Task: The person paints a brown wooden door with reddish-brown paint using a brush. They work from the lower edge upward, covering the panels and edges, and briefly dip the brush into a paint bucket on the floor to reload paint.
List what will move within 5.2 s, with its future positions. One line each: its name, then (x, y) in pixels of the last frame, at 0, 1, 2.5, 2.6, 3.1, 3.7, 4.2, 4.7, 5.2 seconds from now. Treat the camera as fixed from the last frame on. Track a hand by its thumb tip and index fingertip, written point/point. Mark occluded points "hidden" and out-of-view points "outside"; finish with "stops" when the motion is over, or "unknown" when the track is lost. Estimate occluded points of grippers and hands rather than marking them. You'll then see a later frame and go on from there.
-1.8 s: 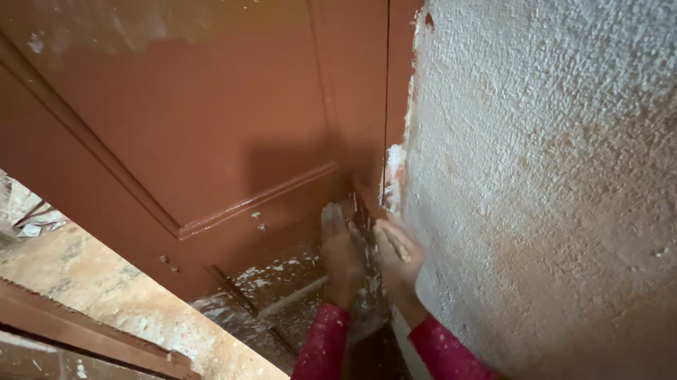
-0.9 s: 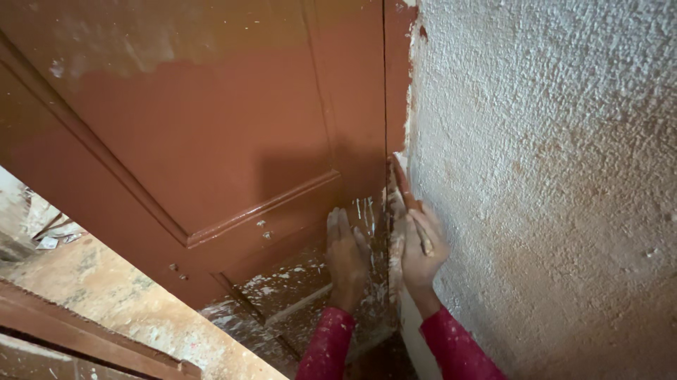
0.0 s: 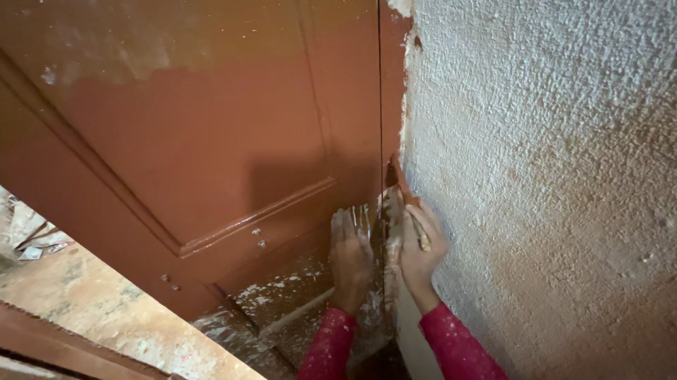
paintbrush with wooden handle: (410, 203) (391, 229) (369, 256) (368, 256) (375, 248) (374, 250) (390, 236) (376, 242) (389, 227)
left hand: (359, 232)/(342, 209) (358, 231)/(342, 212) (342, 252)/(325, 231) (342, 252)/(325, 233) (347, 249)/(330, 229) (337, 255)/(323, 235) (337, 252)/(322, 231) (344, 244)/(329, 224) (350, 241)/(335, 221)
right hand: (407, 218)/(407, 208) (392, 243)/(392, 234) (370, 271)/(370, 263) (373, 269)/(371, 261) (379, 263)/(378, 255) (375, 267)/(377, 258) (391, 251)/(390, 244) (378, 256)/(378, 247) (392, 238)/(391, 229)

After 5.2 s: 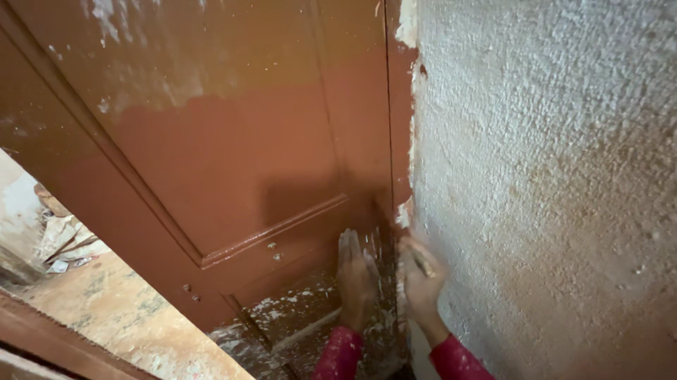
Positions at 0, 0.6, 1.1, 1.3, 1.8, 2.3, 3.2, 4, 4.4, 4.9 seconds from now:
paintbrush with wooden handle: (402, 236) (422, 224) (413, 228) (409, 222) (404, 219) (383, 230) (408, 201) (417, 195) (374, 219) (411, 194)
left hand: (365, 249)/(351, 231) (368, 248)/(354, 227) (364, 248)/(350, 227) (358, 248)/(345, 226) (351, 243)/(336, 221) (359, 239)/(345, 217) (362, 244)/(347, 221) (358, 245)/(341, 220) (362, 237)/(346, 217) (358, 235)/(343, 213)
right hand: (406, 246)/(405, 238) (421, 237)/(420, 230) (414, 240)/(414, 230) (410, 238)/(411, 228) (405, 233)/(405, 224) (385, 244)/(385, 236) (411, 215)/(411, 204) (416, 210)/(419, 198) (377, 236)/(378, 226) (412, 208)/(410, 200)

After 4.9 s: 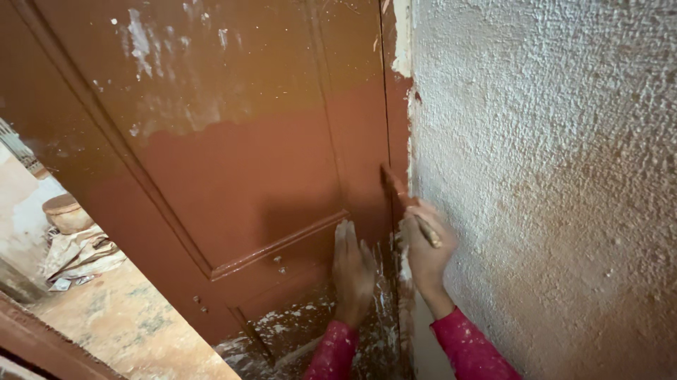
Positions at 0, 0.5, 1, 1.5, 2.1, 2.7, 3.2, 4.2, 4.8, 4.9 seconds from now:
paintbrush with wooden handle: (409, 205) (408, 212) (397, 217) (411, 213) (403, 226) (392, 237) (394, 229) (347, 197) (340, 225) (339, 215)
left hand: (362, 242)/(348, 222) (362, 240)/(348, 218) (363, 236)/(349, 215) (367, 234)/(355, 214) (366, 234)/(354, 215) (363, 242)/(350, 223) (358, 244)/(345, 225) (332, 235)/(320, 213) (316, 238)/(304, 215) (313, 232)/(301, 210)
right hand: (410, 217)/(409, 210) (412, 223)/(411, 214) (399, 231)/(399, 225) (412, 225)/(411, 218) (407, 239)/(407, 230) (397, 248)/(398, 240) (395, 243)/(395, 236) (351, 207)/(351, 200) (345, 239)/(346, 228) (342, 223)/(342, 215)

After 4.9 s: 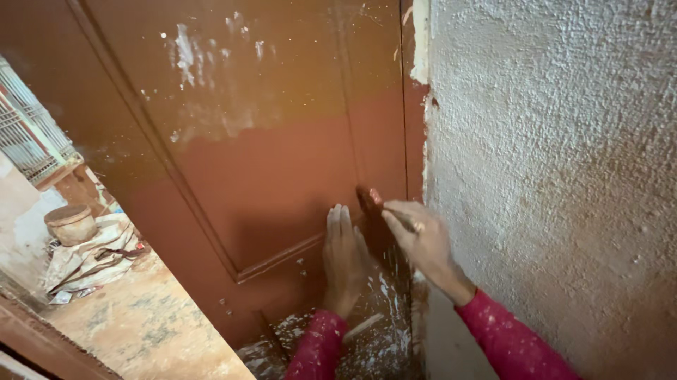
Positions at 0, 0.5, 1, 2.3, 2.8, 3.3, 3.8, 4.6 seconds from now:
paintbrush with wooden handle: (384, 208) (382, 88) (385, 49) (410, 93) (421, 101) (439, 97) (447, 90) (443, 56)
left hand: (356, 226)/(343, 205) (348, 167)/(340, 142) (336, 153)/(330, 128) (357, 133)/(341, 110) (367, 131)/(348, 104) (373, 132)/(351, 107) (379, 130)/(360, 105) (371, 116)/(353, 92)
right hand: (388, 215)/(387, 208) (386, 99)/(387, 86) (391, 58)/(387, 45) (420, 101)/(421, 87) (426, 114)/(428, 99) (436, 116)/(439, 102) (441, 104)/(446, 92) (436, 73)/(439, 60)

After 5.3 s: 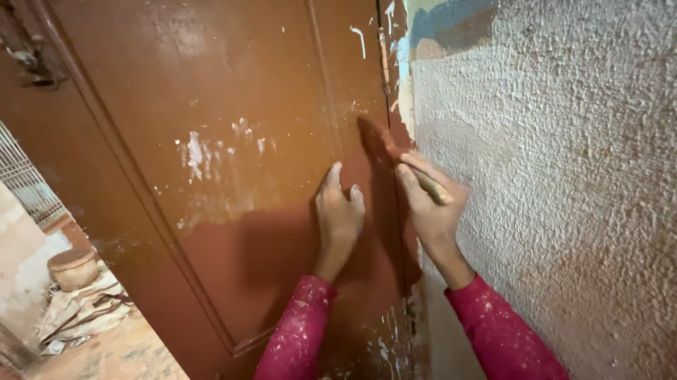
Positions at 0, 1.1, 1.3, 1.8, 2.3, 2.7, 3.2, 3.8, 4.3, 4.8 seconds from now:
paintbrush with wooden handle: (401, 158) (368, 177) (397, 164) (358, 186) (382, 212) (378, 211) (334, 250) (332, 265) (360, 258) (337, 262)
left hand: (354, 186)/(338, 163) (346, 188)/(328, 165) (340, 192)/(321, 169) (333, 201)/(315, 177) (342, 224)/(323, 201) (332, 229)/(313, 206) (301, 241)/(280, 216) (299, 247)/(280, 223) (289, 259)/(268, 235) (278, 267)/(257, 243)
right hand: (406, 171)/(407, 157) (376, 189)/(377, 175) (407, 168)/(408, 156) (366, 202)/(367, 187) (383, 222)/(385, 210) (381, 223)/(381, 212) (337, 262)/(340, 249) (337, 280)/(339, 267) (359, 267)/(361, 254) (340, 273)/(342, 258)

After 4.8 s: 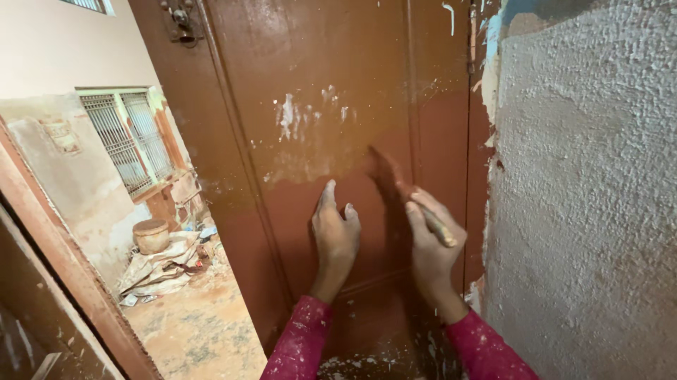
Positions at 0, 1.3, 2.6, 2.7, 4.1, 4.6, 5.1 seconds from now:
paintbrush with wooden handle: (410, 195) (380, 187) (339, 206) (336, 217) (358, 211) (340, 222) (385, 199)
left hand: (348, 205)/(330, 181) (349, 206)/(330, 182) (309, 215)/(293, 190) (303, 217)/(288, 192) (270, 234)/(256, 207) (292, 228)/(277, 203) (298, 222)/(280, 199)
right hand: (413, 206)/(415, 193) (386, 213)/(380, 202) (348, 238)/(335, 224) (342, 246)/(332, 234) (376, 217)/(380, 209) (345, 238)/(348, 225) (387, 212)/(391, 201)

